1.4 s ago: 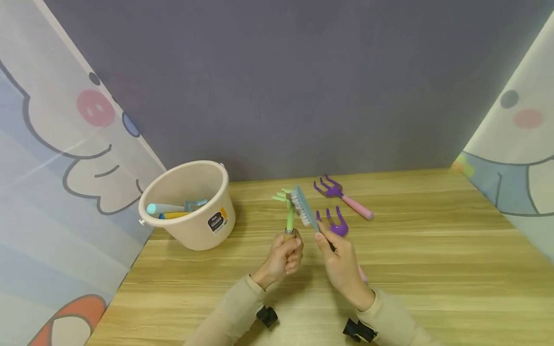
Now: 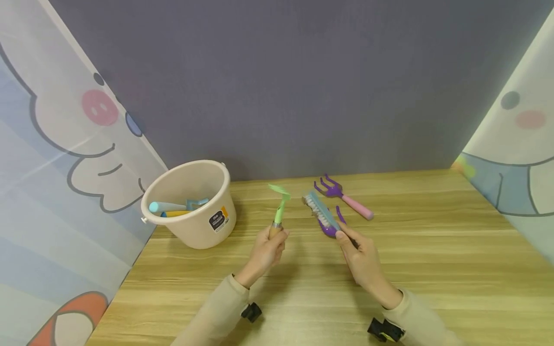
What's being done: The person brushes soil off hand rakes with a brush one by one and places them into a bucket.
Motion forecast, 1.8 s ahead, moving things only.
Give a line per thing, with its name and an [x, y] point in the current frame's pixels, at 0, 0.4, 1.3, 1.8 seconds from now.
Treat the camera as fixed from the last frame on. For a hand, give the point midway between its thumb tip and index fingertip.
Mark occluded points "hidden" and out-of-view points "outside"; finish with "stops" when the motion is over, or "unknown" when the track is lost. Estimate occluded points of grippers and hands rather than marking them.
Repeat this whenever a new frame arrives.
green hand rake with wooden handle: [279, 215] [281, 225] [184, 202] hidden
blue scrub brush: [328, 216] [341, 213] [348, 210] [349, 212]
left hand: [284, 242] [281, 252] [172, 232] unknown
right hand: [338, 230] [353, 226] [362, 226] [362, 227]

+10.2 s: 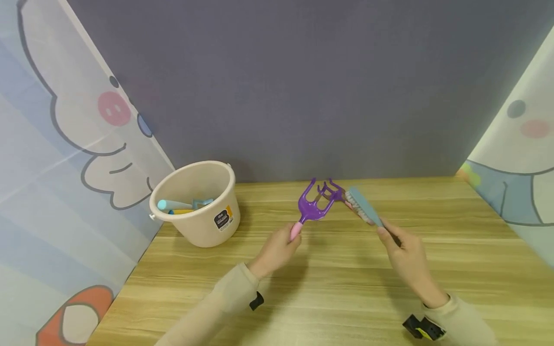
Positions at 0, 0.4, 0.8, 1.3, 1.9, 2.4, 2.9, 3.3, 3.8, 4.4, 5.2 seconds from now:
blue scrub brush: [370, 212] [367, 214] [352, 216] [344, 218] [338, 223] [335, 224] [342, 218] [342, 215] [350, 214] [349, 212] [330, 211]
purple hand rake with pink handle: [299, 225] [306, 233] [309, 236] [308, 237] [307, 237] [305, 237] [305, 236] [303, 236] [299, 233] [290, 225] [295, 220]
left hand: [301, 239] [306, 249] [310, 251] [307, 251] [306, 251] [305, 251] [306, 249] [304, 250] [304, 250] [292, 239] [290, 232]
right hand: [384, 227] [378, 225] [365, 227] [356, 230] [350, 238] [346, 241] [359, 245] [361, 244] [369, 243] [366, 243] [340, 220]

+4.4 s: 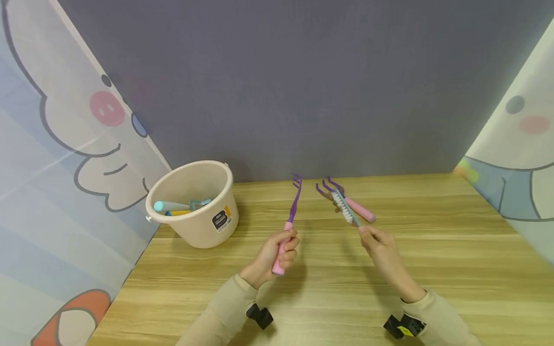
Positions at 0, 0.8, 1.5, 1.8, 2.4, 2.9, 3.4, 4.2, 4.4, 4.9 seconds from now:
blue scrub brush: [349, 211] [330, 211] [325, 203] [328, 204] [324, 212] [326, 205] [332, 203] [344, 202] [344, 202] hidden
purple hand rake with pink handle: [289, 225] [295, 221] [299, 222] [301, 223] [301, 220] [301, 223] [304, 225] [279, 224] [274, 226] hidden
left hand: [292, 240] [289, 234] [294, 233] [295, 234] [295, 231] [296, 233] [299, 236] [282, 240] [277, 244] unknown
right hand: [366, 242] [340, 221] [337, 212] [340, 217] [335, 225] [337, 219] [341, 218] [355, 216] [356, 218] unknown

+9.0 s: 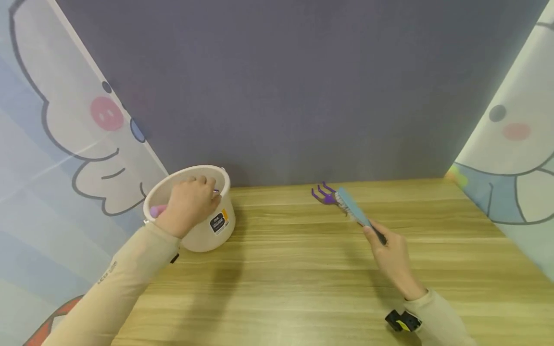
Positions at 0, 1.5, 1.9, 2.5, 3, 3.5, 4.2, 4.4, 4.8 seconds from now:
blue scrub brush: hidden [409, 206] [409, 205] [406, 206] [399, 208] [392, 209] [370, 213] [365, 212] [358, 211]
purple hand rake with pink handle: [341, 205] [342, 204] [338, 204] [334, 205] [327, 206] [323, 206] [304, 212] [299, 214] [295, 219]

